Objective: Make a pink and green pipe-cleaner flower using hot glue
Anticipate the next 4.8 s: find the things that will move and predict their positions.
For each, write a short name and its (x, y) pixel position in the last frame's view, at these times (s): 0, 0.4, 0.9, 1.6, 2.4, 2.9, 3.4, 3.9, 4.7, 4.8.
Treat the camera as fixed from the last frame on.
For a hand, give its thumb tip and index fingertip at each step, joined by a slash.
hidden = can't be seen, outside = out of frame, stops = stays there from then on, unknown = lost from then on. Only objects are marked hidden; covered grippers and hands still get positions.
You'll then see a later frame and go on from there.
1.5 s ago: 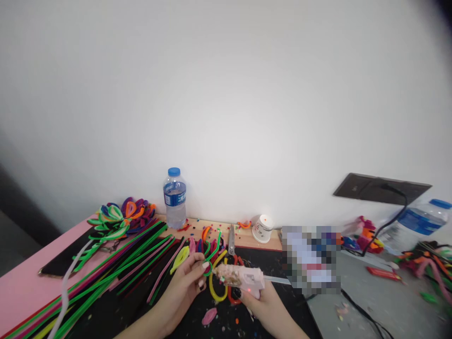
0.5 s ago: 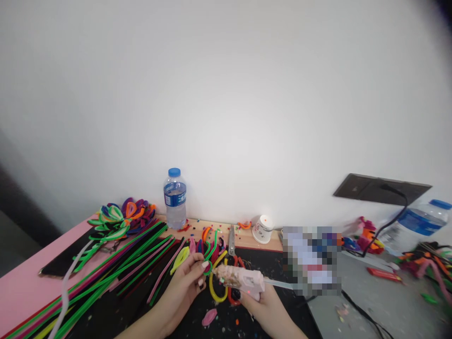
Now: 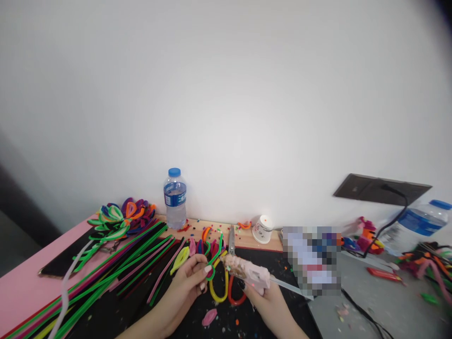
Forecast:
pale pink hot glue gun: (254, 274) (254, 260) (252, 260) (255, 262) stops
green and pink pipe-cleaner petal: (211, 269) (211, 269) (215, 274) (219, 284) stops
left hand: (212, 266)/(207, 265) (210, 266)/(206, 265) (217, 274)/(211, 272) (221, 288)/(216, 282) (220, 281)/(216, 275) stops
right hand: (243, 281)/(237, 270) (266, 270)/(259, 254) (261, 270)/(256, 251) (246, 277)/(241, 283) (243, 282)/(237, 289) (239, 288)/(232, 295) (238, 296)/(227, 300) (234, 301)/(226, 308) (242, 295)/(233, 297) (244, 292)/(232, 292)

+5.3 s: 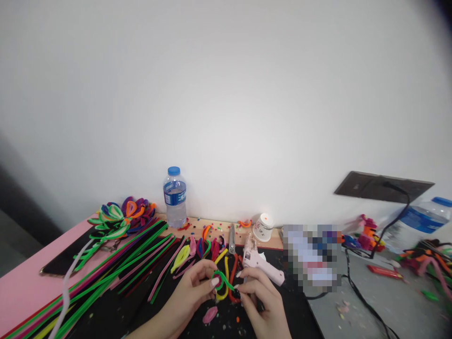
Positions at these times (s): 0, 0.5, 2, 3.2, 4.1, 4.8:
left hand: (220, 279)/(217, 273) (219, 279)/(218, 273) (224, 285)/(220, 282) (226, 288)/(221, 284) (225, 286)/(220, 281) (224, 292)/(223, 278)
right hand: (244, 291)/(238, 297) (237, 298)/(233, 312) (236, 302)/(233, 314) (236, 302)/(233, 315) (238, 296)/(234, 307) (239, 296)/(234, 306)

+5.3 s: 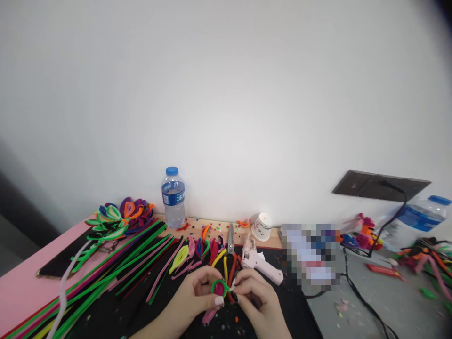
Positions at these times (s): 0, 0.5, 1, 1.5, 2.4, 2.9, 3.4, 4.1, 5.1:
left hand: (224, 298)/(221, 283) (225, 303)/(221, 287) (226, 305)/(221, 289) (224, 304)/(221, 280) (225, 303)/(219, 288) (226, 307)/(221, 288) (226, 310)/(221, 292) (225, 300)/(219, 287) (225, 297)/(217, 286)
right hand: (236, 294)/(234, 303) (235, 296)/(234, 304) (233, 296)/(234, 303) (232, 294)/(232, 301) (234, 294)/(233, 300) (236, 287)/(235, 288) (238, 288)/(238, 294) (234, 292)/(234, 297) (230, 299)/(232, 304)

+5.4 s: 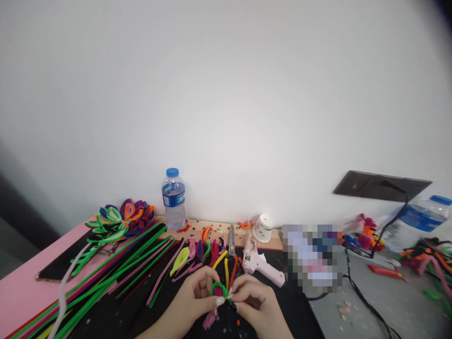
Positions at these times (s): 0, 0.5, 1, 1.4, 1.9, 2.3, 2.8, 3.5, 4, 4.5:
green and pink pipe-cleaner petal: (219, 290) (218, 289) (218, 288) (218, 288) (217, 287) (219, 294) (221, 303) stops
left hand: (226, 300)/(218, 288) (224, 299)/(219, 287) (224, 298)/(218, 285) (224, 298)/(219, 285) (222, 293)/(216, 282) (227, 302)/(218, 295) (225, 315)/(220, 305) (226, 312)/(220, 304) (226, 311)/(218, 302) (226, 310)/(218, 300)
right hand: (230, 304)/(232, 308) (232, 303)/(233, 307) (229, 304)/(230, 310) (228, 305)/(232, 318) (232, 305)/(230, 293) (230, 302)/(229, 307) (230, 301)/(236, 323) (234, 302)/(234, 319) (239, 298)/(238, 313) (236, 317)/(236, 314)

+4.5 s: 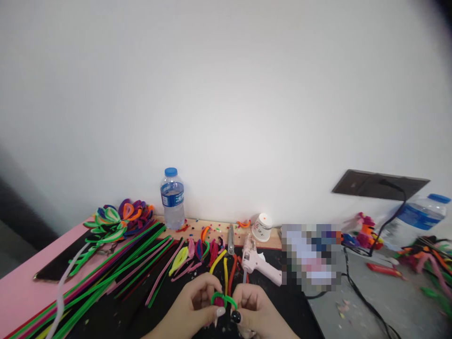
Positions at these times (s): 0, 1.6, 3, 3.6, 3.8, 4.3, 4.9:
pale pink hot glue gun: (255, 260) (264, 259) (249, 274) stops
green and pink pipe-cleaner petal: (220, 299) (206, 262) (209, 268) stops
left hand: (225, 309)/(217, 299) (210, 267)/(206, 259) (214, 273)/(208, 263) (212, 273)/(208, 263) (214, 273)/(210, 264) (214, 272)/(210, 263) (212, 270)/(208, 261)
right hand: (235, 316)/(236, 313) (254, 263)/(253, 260) (246, 274)/(242, 287) (245, 273)/(243, 287) (246, 273)/(242, 287) (246, 273)/(243, 286) (243, 275)/(244, 282)

